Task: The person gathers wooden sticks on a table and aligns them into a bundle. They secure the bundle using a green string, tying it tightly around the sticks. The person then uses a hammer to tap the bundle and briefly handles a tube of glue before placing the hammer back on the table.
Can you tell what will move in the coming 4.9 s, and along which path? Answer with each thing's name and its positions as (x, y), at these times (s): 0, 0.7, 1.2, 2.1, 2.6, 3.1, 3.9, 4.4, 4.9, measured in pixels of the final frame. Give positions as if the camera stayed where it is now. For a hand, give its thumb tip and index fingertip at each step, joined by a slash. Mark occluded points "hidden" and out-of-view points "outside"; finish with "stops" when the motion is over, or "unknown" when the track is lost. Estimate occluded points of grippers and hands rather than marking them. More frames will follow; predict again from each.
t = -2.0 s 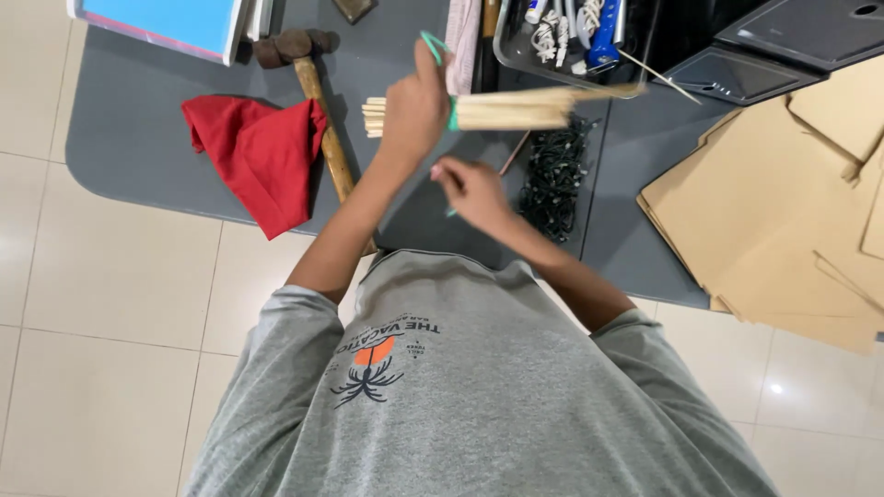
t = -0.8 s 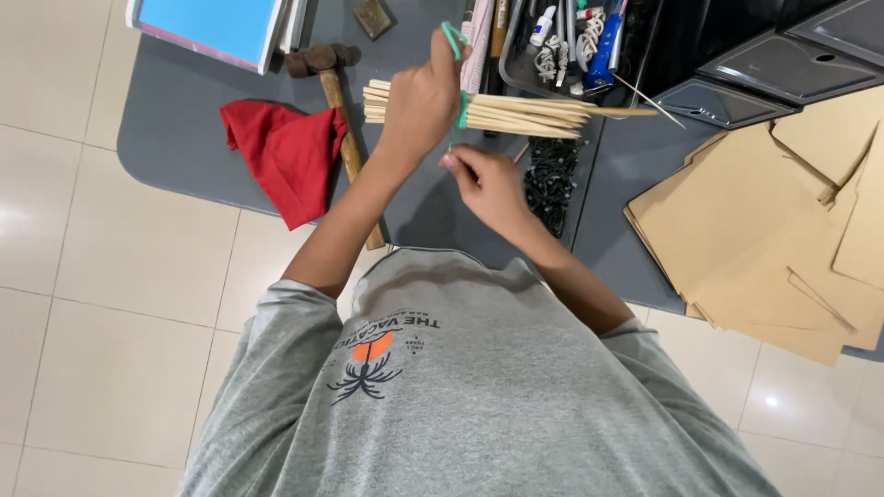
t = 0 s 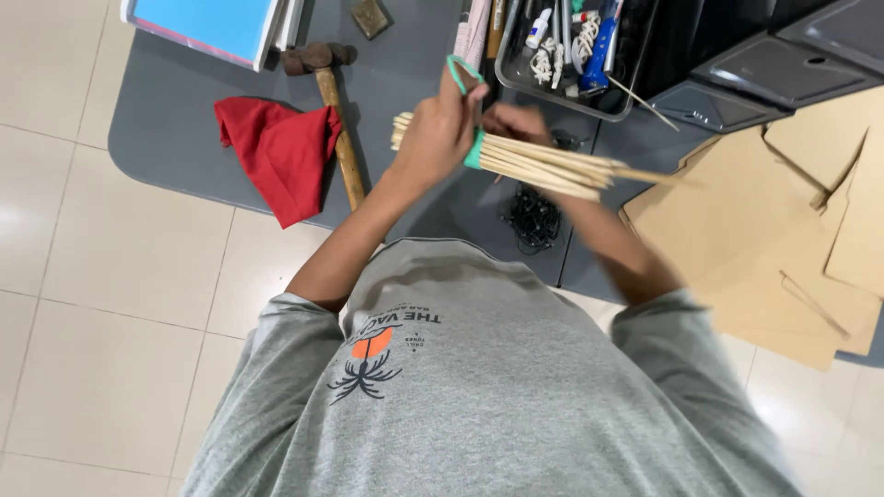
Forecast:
bundle of wooden sticks: (500, 156) (451, 131) (440, 130) (455, 156) (461, 157) (461, 157) (451, 153) (449, 141) (463, 139)
green string: (475, 148) (440, 144) (436, 148) (457, 166) (471, 166) (463, 166) (459, 159) (455, 165) (449, 169)
left hand: (480, 96)/(467, 78) (420, 122)/(409, 118) (425, 138)/(425, 139) (451, 154)/(457, 156) (472, 164)/(470, 157) (465, 162)/(461, 164) (464, 160)/(460, 163) (453, 163)/(450, 165) (449, 163)/(443, 166)
right hand: (480, 136)/(477, 133) (448, 159)/(453, 155) (450, 159)/(438, 150) (461, 160)/(462, 159) (462, 153)/(464, 155) (466, 168)/(452, 157) (452, 149)/(456, 143) (457, 166)/(450, 158) (449, 173)/(451, 169)

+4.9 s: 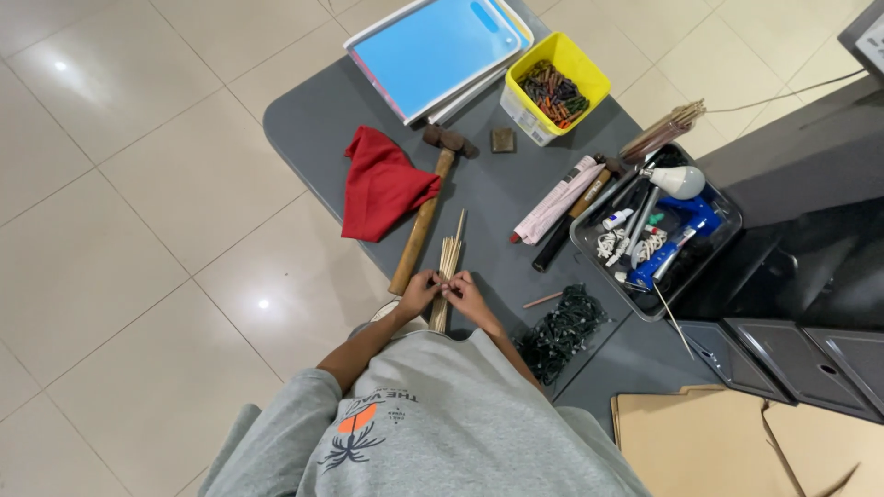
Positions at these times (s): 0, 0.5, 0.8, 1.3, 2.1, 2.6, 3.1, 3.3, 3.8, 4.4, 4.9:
green string: (443, 289) (447, 288) (451, 285) (463, 284) (471, 297) stops
left hand: (446, 285)/(440, 284) (447, 281)/(443, 283) (452, 281)/(449, 282) (451, 279)/(451, 280) (469, 291)/(469, 291) (472, 296)/(467, 287) (472, 301)/(466, 294) (470, 301)/(466, 294) (470, 314)/(469, 307) (471, 304)/(468, 299) (470, 297)/(470, 294)
right hand: (442, 292)/(446, 289) (452, 288)/(451, 282) (459, 285)/(457, 282) (475, 290)/(472, 291) (480, 288)/(480, 289) (470, 291)/(471, 291) (476, 293)/(472, 295) (476, 296)/(475, 295) (476, 308)/(479, 304) (471, 304)/(472, 301) (468, 303)/(472, 298)

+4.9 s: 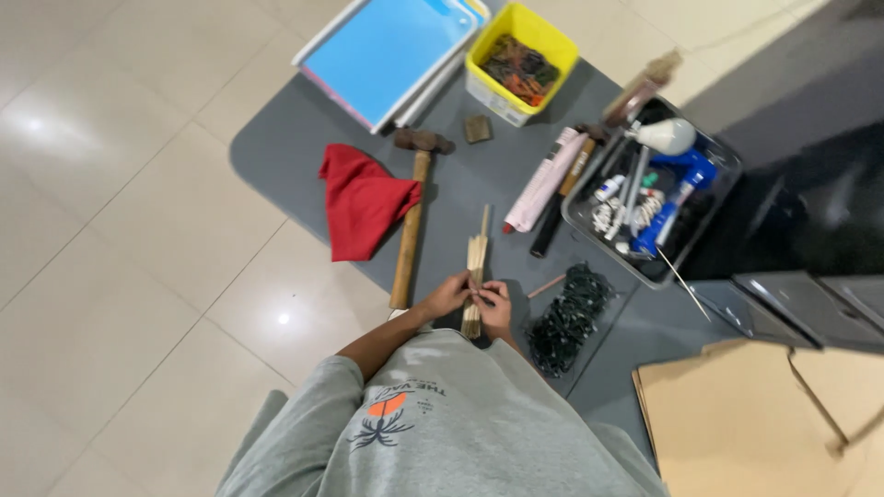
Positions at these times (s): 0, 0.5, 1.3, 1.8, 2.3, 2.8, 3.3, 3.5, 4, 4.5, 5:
green string: (474, 293) (476, 290) (475, 287) (477, 286) (479, 288) (479, 298) (474, 285) (474, 287) (486, 267) (484, 271) (480, 271)
left hand: (474, 290)/(474, 287) (480, 284)/(477, 279) (475, 283)/(472, 280) (469, 276)/(468, 274) (485, 283)/(483, 280) (490, 294)/(489, 288) (478, 285)/(480, 281) (478, 286)/(479, 286) (485, 275)/(494, 256) (487, 270)/(483, 265) (487, 265)/(484, 261)
right hand: (473, 296)/(477, 290) (479, 291)/(479, 290) (477, 289)/(479, 289) (488, 303)/(491, 302) (492, 293)/(486, 291) (494, 295)/(492, 289) (483, 289)/(491, 285) (479, 287)/(490, 281) (487, 272)/(491, 268) stops

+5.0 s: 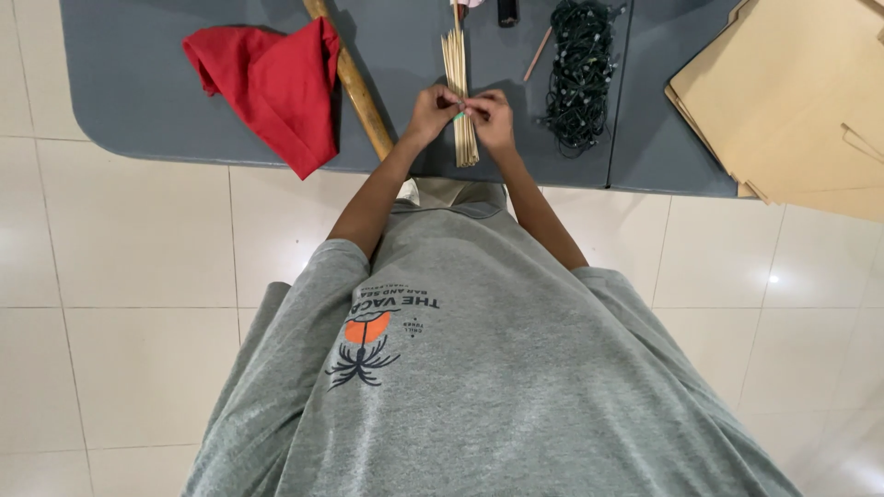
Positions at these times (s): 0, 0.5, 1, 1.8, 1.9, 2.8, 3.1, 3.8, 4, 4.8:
bundle of wooden sticks: (460, 99) (460, 99) (460, 99) (460, 99) (460, 99) (460, 99) (466, 100) (463, 73) (466, 80) (470, 45)
green string: (460, 115) (460, 110) (463, 109) (466, 112) (466, 112) (470, 110) (467, 111) (470, 104) (469, 98) hidden
left hand: (464, 103)/(459, 100) (462, 104)/(458, 101) (463, 101)/(460, 99) (461, 99)/(456, 99) (461, 98)/(456, 98) (458, 95)/(454, 94) (456, 87)/(447, 89) (472, 12)/(467, 42) (483, 2)/(477, 31) (501, 41)/(478, 46)
right hand: (467, 103)/(466, 95) (458, 112)/(465, 106) (463, 113)/(468, 109) (469, 117)/(474, 111) (469, 119)/(473, 111) (473, 123)/(482, 122) (464, 127)/(479, 124) (466, 141)/(469, 115) (455, 135)/(455, 125) (529, 99)/(521, 90)

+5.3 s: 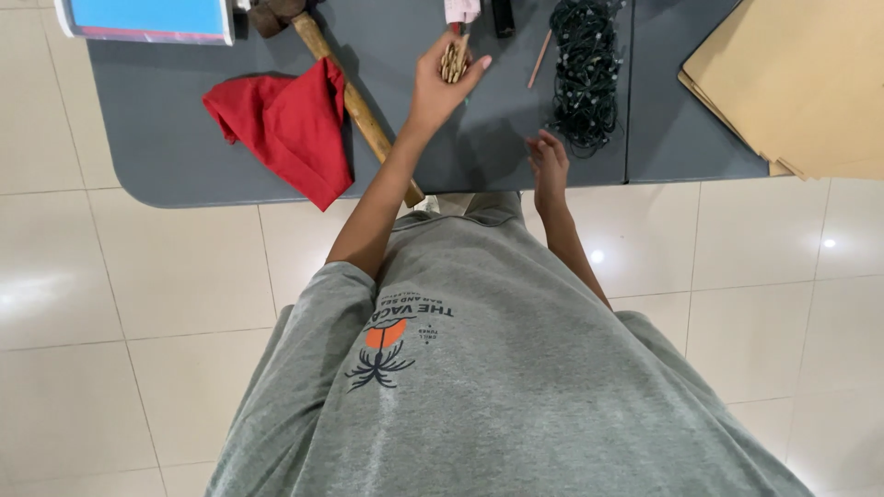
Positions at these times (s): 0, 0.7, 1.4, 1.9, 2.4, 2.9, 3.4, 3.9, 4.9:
bundle of wooden sticks: (454, 62) (475, 90) (497, 120) (479, 143) (474, 151) (440, 105) (404, 143) (399, 142) (390, 142)
green string: hidden hidden hidden hidden hidden (463, 117) (413, 162) (406, 157) (401, 158)
left hand: (487, 61)/(466, 60) (503, 83)/(483, 91) (540, 107)/(519, 109) (513, 116)/(498, 122) (508, 126)/(499, 129) (455, 91)/(470, 88) (428, 158)/(407, 150) (421, 154)/(387, 141) (412, 155)/(385, 145)
right hand: (542, 143)/(539, 132) (502, 140)/(519, 103) (484, 149)/(485, 134) (477, 155)/(468, 137) (473, 158)/(466, 139) (472, 143)/(463, 122) outside outside (621, 6)/outside

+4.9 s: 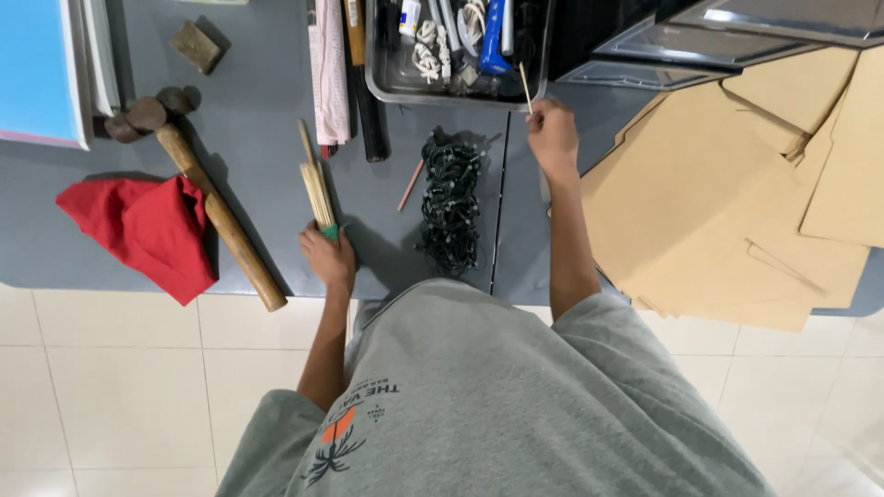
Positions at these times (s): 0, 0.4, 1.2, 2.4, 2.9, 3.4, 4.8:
bundle of wooden sticks: (322, 210) (399, 194) (468, 213) (485, 219) (478, 219) (425, 204) (305, 199)
green string: (329, 232) (401, 215) (440, 253) (446, 257) (445, 258) (410, 233) hidden
single thin wooden stick: (529, 104) (445, 225) (535, 319) hidden (566, 220) outside hidden
left hand: (341, 229)/(312, 219) (412, 210)/(404, 190) (464, 240)/(464, 222) (481, 247)/(465, 219) (476, 249)/(469, 222) (432, 224)/(419, 202) (331, 184)/(314, 185)
right hand: (530, 116)/(531, 110) (471, 149)/(468, 141) (661, 122)/(676, 134) unknown

